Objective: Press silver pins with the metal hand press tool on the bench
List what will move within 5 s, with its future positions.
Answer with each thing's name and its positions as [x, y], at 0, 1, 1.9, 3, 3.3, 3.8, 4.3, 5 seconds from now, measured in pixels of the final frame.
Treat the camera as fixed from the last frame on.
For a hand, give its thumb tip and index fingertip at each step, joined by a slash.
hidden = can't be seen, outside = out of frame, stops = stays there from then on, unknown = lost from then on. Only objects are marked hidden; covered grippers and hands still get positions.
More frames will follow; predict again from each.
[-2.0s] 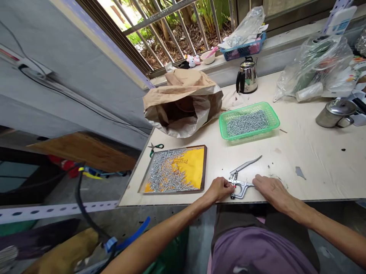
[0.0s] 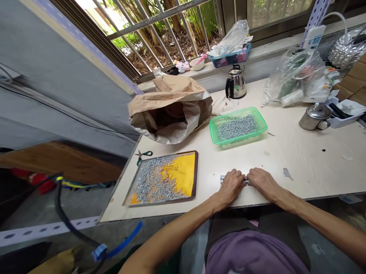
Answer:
metal hand press pliers: [242, 180] [236, 174] [231, 183] [231, 184] [232, 184] [232, 185] [232, 186] [241, 179]
left hand: [245, 183]/[243, 182] [221, 208]/[225, 199] [177, 174]/[179, 177] [226, 191]/[223, 195] [226, 193]/[221, 197] [228, 194]/[222, 200] [225, 194]/[222, 196] [243, 181]/[242, 179]
right hand: [250, 178]/[249, 181] [223, 191]/[225, 194] [242, 182]/[239, 181] [249, 190]/[242, 189] [249, 189]/[243, 190] [245, 192]/[237, 165] [246, 190]/[244, 176] [249, 177]/[247, 180]

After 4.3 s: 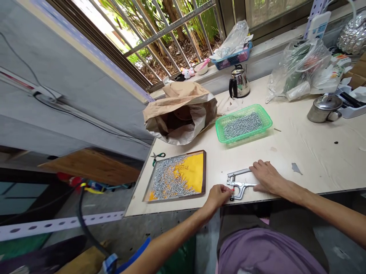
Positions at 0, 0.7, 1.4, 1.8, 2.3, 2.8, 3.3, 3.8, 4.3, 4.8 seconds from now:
metal hand press pliers: [240, 183] [248, 175] [236, 177] [236, 171] [231, 179] [231, 179] [231, 179] [231, 179] [228, 179] [239, 177]
silver pin: hidden hidden hidden hidden hidden [189, 169] [182, 171] [182, 178] [202, 179] [230, 182]
left hand: [234, 190]/[230, 192] [251, 177]/[250, 176] [265, 196]/[262, 179] [192, 180]/[196, 179] [176, 171]/[178, 172] [190, 166]/[190, 168] [186, 172]/[188, 170] [180, 179]/[186, 176] [202, 181]/[204, 181] [230, 181]/[230, 186]
right hand: [254, 186]/[252, 172] [256, 173]/[255, 177] [249, 160]/[244, 163] [226, 179]/[229, 185] [228, 131]/[229, 128] [213, 164]/[209, 167] [180, 169]/[181, 173] [183, 174]/[182, 178] [222, 174]/[216, 173] [255, 180]/[255, 186]

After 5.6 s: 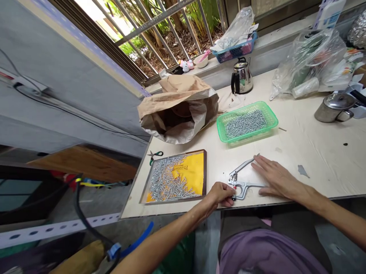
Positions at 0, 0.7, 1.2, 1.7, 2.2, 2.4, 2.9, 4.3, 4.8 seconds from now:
metal hand press pliers: [241, 181] [242, 182] [254, 178] [244, 173] [241, 182] [243, 180] [232, 183] [244, 181] [244, 181]
left hand: [240, 191]/[235, 195] [238, 188]/[235, 189] [256, 186]/[255, 173] [257, 183]/[258, 173] [274, 209]/[271, 193] [244, 209]/[245, 205] [183, 176]/[185, 179] [239, 185]/[237, 188] [238, 189]/[234, 196]
right hand: [259, 187]/[251, 169] [262, 185]/[256, 174] [261, 182]/[259, 174] [260, 177]/[255, 166] [240, 175]/[240, 180] [232, 185]/[234, 189] [222, 168]/[221, 171] [260, 183]/[255, 188] [261, 184]/[255, 187]

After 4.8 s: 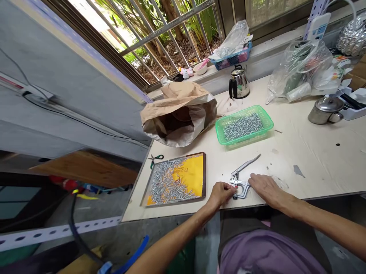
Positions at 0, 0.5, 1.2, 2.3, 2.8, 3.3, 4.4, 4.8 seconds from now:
metal hand press pliers: [242, 181] [243, 183] [250, 181] [240, 182] [232, 183] [231, 188] [241, 183] [242, 184]
left hand: [236, 189]/[232, 196] [238, 192]/[232, 201] [254, 190]/[251, 167] [272, 202]/[269, 185] [201, 184]/[206, 184] [173, 174]/[175, 175] [239, 192]/[234, 197] [238, 193]/[234, 199]
right hand: [258, 184]/[253, 188] [255, 191]/[244, 165] [261, 191]/[252, 170] [256, 158]/[255, 161] [226, 184]/[227, 189] [242, 159]/[241, 160] [254, 189]/[249, 184] [255, 189]/[246, 166]

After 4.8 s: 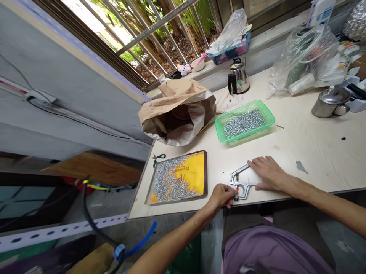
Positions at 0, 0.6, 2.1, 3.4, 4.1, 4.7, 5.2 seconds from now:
metal hand press pliers: [243, 182] [252, 179] [237, 187] [242, 181] [242, 183] [255, 178] [244, 175]
left hand: [240, 190]/[236, 197] [257, 187]/[257, 171] [181, 175]/[184, 177] [235, 189]/[234, 193] [238, 188]/[236, 185] [258, 183]/[258, 173] [264, 186]/[264, 174]
right hand: [256, 186]/[247, 164] [265, 185]/[256, 169] [224, 163]/[226, 169] [258, 187]/[255, 188] [256, 186]/[244, 168] [265, 179]/[260, 173] [263, 166]/[259, 159]

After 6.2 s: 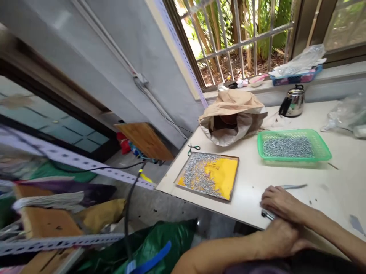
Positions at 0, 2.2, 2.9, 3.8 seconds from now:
metal hand press pliers: [274, 204] [278, 211] stops
right hand: [262, 204]/[265, 210] [297, 220]/[293, 223] [303, 223]/[301, 229] [310, 236]/[294, 227]

